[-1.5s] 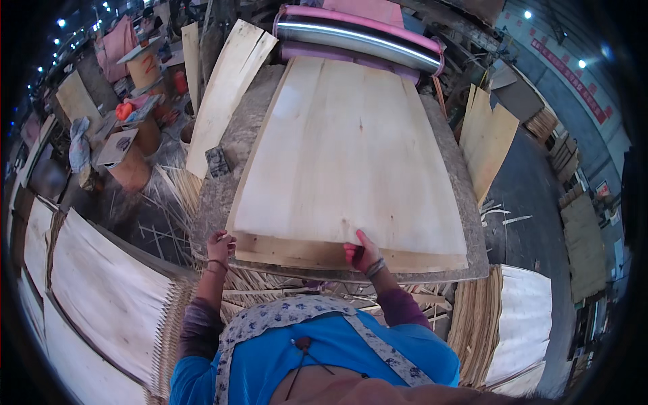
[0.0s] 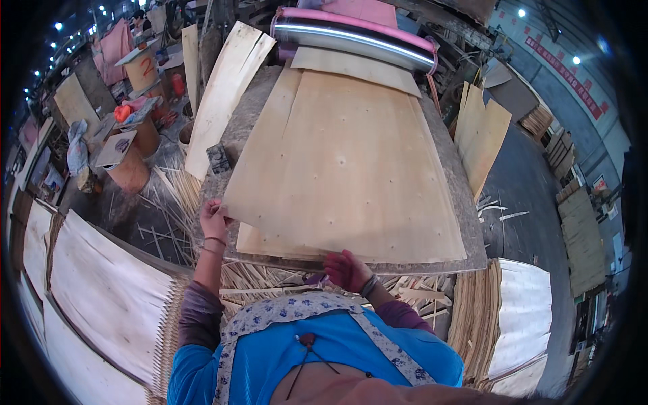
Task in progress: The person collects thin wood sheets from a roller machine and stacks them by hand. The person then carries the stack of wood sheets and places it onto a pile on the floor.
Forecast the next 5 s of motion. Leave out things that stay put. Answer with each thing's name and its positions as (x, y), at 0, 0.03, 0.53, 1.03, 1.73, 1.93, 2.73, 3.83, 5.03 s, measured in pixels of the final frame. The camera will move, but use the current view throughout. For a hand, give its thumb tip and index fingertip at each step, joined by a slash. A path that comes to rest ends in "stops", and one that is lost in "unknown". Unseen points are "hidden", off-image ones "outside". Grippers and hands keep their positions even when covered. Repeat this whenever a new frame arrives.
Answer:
tan wood veneer sheet: (344, 157) (344, 157) (344, 146) (347, 155) (356, 179) (356, 179) (356, 179) hidden hidden
bunch of knotty veneer sheets: (520, 379) (520, 379) (520, 379) (520, 379) (520, 379) (520, 379) (520, 379) (520, 379) outside
left hand: (224, 208)/(220, 203) (223, 206)/(219, 201) (220, 225)/(215, 220) (223, 257)/(221, 253) (318, 329)/(320, 332) (348, 368)/(348, 371) outside outside unknown
right hand: (346, 252)/(331, 257) (346, 251)/(331, 256) (350, 223)/(338, 232) (345, 248)/(332, 258) (354, 375)/(344, 370) outside/(356, 404) unknown

